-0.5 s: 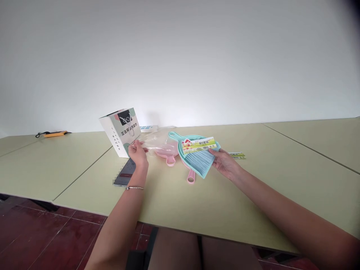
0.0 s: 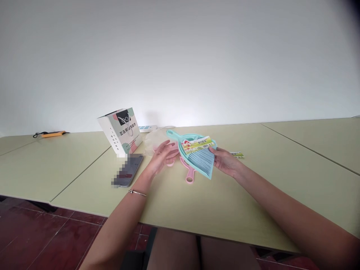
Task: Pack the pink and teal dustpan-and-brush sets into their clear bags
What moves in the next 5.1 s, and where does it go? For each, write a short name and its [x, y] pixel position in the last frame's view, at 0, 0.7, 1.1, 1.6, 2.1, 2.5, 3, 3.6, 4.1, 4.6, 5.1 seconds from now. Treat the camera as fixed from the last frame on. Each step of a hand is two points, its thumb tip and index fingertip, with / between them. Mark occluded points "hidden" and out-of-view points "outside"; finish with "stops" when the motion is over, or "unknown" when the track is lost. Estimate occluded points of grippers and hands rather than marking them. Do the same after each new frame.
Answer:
teal dustpan: [196, 152] [189, 161] [191, 152] [164, 141] [171, 148] [167, 147] [165, 160] [180, 167] [183, 164] [177, 155] [181, 160]
teal brush with blue bristles: [196, 151] [188, 158] [197, 161] [201, 146] [199, 158] [199, 158] [201, 161] [201, 161] [201, 161] [201, 161] [212, 143]
yellow-green paper label: [198, 144] [234, 156] stops
left hand: [171, 146]/[171, 141] [178, 150]/[179, 141] [185, 157]/[182, 145] [162, 143]/[150, 143] [173, 151]/[165, 148] [161, 144]/[153, 141] [141, 137]/[145, 134] [164, 141]/[169, 137] [172, 151]/[173, 142] [164, 145]/[163, 140] [169, 148]/[170, 141]
right hand: [207, 148]/[206, 147] [223, 137]/[233, 128] [199, 158]/[203, 151] [203, 153]/[199, 153] [208, 164]/[193, 164] [207, 164]/[192, 162] [208, 149]/[206, 142] [196, 157]/[196, 154] [205, 153]/[201, 153] [207, 169]/[194, 165] [218, 145]/[215, 144]

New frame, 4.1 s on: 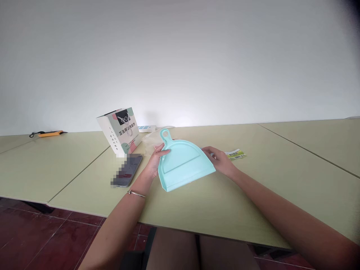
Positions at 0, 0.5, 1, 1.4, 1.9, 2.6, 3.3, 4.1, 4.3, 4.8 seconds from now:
teal dustpan: [183, 164] [177, 155] [181, 160] [179, 163] [180, 170] [193, 175] [187, 178] [189, 177] [188, 175] [186, 172]
teal brush with blue bristles: [200, 160] [200, 160] [211, 143] [221, 142] [197, 170] [191, 170] [185, 173] [186, 171] [186, 169] [184, 166]
left hand: [172, 151]/[173, 142] [163, 145]/[162, 140] [169, 147]/[169, 141] [171, 152]/[170, 147] [181, 154]/[183, 150] [189, 160]/[190, 152] [183, 157]/[182, 157] [185, 159]/[184, 157] [183, 159]/[183, 156] [181, 155]/[181, 154]
right hand: [204, 152]/[200, 153] [205, 169]/[193, 165] [217, 145]/[213, 144] [243, 130]/[239, 139] [196, 155]/[195, 151] [191, 159]/[189, 153] [191, 162]/[190, 165] [190, 161]/[191, 164] [202, 150]/[200, 153] [233, 155]/[241, 155]

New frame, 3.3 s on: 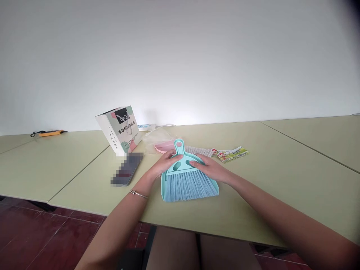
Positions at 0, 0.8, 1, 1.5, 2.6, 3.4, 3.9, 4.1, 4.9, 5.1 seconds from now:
teal dustpan: [187, 177] [189, 176] [188, 174] [186, 171] [188, 159] [216, 142] [211, 145] [209, 146] [211, 148] [209, 153]
teal brush with blue bristles: [185, 173] [186, 170] [186, 168] [184, 165] [186, 157] [214, 140] [209, 143] [208, 144] [209, 147] [207, 151]
clear plastic bag: [156, 138] [156, 138] [156, 138] [156, 138] [156, 138] [156, 138] [158, 136] [160, 136] [167, 142] [167, 151]
yellow-green paper label: [233, 154] [233, 154] [233, 154] [233, 155] [190, 165] [214, 146] [211, 148] [209, 148] [210, 150] [210, 153]
left hand: [183, 156]/[182, 156] [184, 158]/[184, 155] [183, 158]/[183, 154] [180, 154]/[181, 152] [178, 148]/[176, 148] [162, 149]/[161, 144] [158, 151]/[159, 149] [161, 152]/[162, 147] [145, 142]/[151, 143] [139, 143]/[145, 146]
right hand: [191, 160]/[190, 163] [190, 160]/[191, 163] [202, 149]/[200, 152] [234, 154]/[243, 154] [192, 158]/[196, 153] [214, 142]/[216, 139] [211, 143]/[213, 140] [211, 144]/[213, 141] [211, 145]/[212, 143] [210, 149]/[209, 146]

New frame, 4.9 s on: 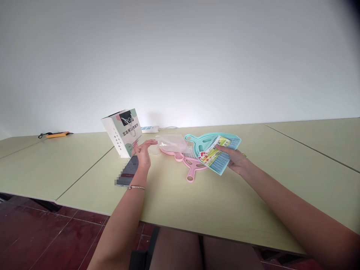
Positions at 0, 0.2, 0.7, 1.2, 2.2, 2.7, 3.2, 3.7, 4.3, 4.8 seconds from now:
teal dustpan: [214, 150] [213, 154] [206, 158] [203, 154] [205, 149] [202, 150] [199, 151] [196, 154] stops
teal brush with blue bristles: [213, 149] [211, 153] [203, 157] [201, 151] [203, 146] [200, 148] [197, 148] [193, 151] stops
clear plastic bag: [172, 143] [172, 151] [174, 151] [172, 145] [180, 144] [181, 143] [182, 140] [187, 144] [187, 142] [191, 144]
yellow-green paper label: [214, 151] [214, 154] [206, 158] [203, 154] [208, 157] [204, 157] [199, 156] [191, 155] [190, 154] [191, 150]
left hand: [149, 143]/[155, 144] [143, 144]/[149, 147] [159, 140]/[163, 140] [159, 144]/[184, 144] [164, 140]/[187, 151] [194, 165]/[193, 155] [186, 162]/[188, 157] [178, 147]/[176, 150] [167, 142]/[171, 142] [186, 155]/[182, 146]
right hand: [214, 147]/[216, 144] [213, 150]/[213, 147] [205, 153]/[203, 150] [205, 149]/[204, 146] [207, 148]/[207, 147] [203, 149]/[204, 148] [209, 145]/[205, 143] [205, 149]/[203, 147] [204, 149]/[203, 147] [206, 147]/[206, 145]

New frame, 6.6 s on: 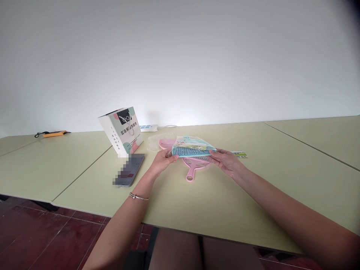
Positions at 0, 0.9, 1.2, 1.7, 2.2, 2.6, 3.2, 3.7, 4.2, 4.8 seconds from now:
pink dustpan: [169, 144] [169, 144] [169, 144] [169, 144] [169, 144] [169, 144] [165, 145] [168, 145] [201, 173] [191, 167]
teal dustpan: [192, 147] [191, 146] [193, 146] [194, 143] [197, 144] [226, 144] [262, 144] [263, 147] stops
teal brush with blue bristles: [191, 147] [191, 146] [192, 145] [193, 142] [196, 143] [227, 143] [262, 143] [264, 146] stops
clear plastic bag: [192, 147] [191, 146] [192, 146] [194, 145] [197, 146] [224, 145] [260, 145] [262, 148] stops
yellow-green paper label: [191, 146] [188, 143] [191, 142] [192, 141] [197, 143] [221, 143] [260, 143] [262, 146] stops
left hand: [181, 155]/[179, 153] [173, 151]/[171, 154] [178, 151]/[172, 155] [185, 160]/[180, 150] [188, 158]/[184, 154] [182, 154]/[180, 154] [171, 152]/[173, 153] [170, 153]/[164, 156] [171, 146]/[172, 142] [182, 156]/[184, 149]
right hand: [206, 151]/[213, 150] [206, 160]/[203, 148] [205, 151]/[212, 155] [209, 150]/[219, 132] [206, 150]/[216, 137] unknown

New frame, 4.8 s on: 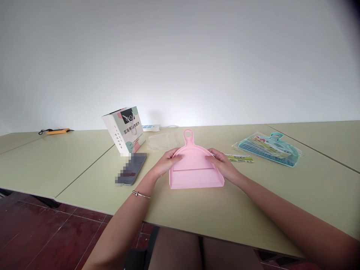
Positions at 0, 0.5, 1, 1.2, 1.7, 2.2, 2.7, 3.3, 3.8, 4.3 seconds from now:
pink dustpan: [195, 167] [189, 168] [193, 172] [192, 171] [180, 167] [196, 171] [195, 174] [204, 187] [206, 190] [206, 190]
pink brush with white bristles: [197, 163] [197, 163] [213, 149] [221, 134] [199, 163] [196, 166] [195, 168] [203, 176] stops
left hand: [184, 156]/[187, 149] [182, 153]/[185, 150] [183, 153]/[187, 152] [183, 154]/[188, 152] [180, 149]/[184, 150] [191, 157]/[192, 157] [192, 158]/[188, 162] [199, 165]/[192, 171] stops
right hand: [203, 155]/[204, 159] [206, 174]/[197, 169] [214, 152]/[209, 152] [232, 137]/[232, 135] [203, 154]/[202, 156] [200, 156]/[205, 150] [197, 158]/[191, 156] [200, 153]/[198, 160] [200, 155]/[200, 164] [199, 155]/[202, 164]

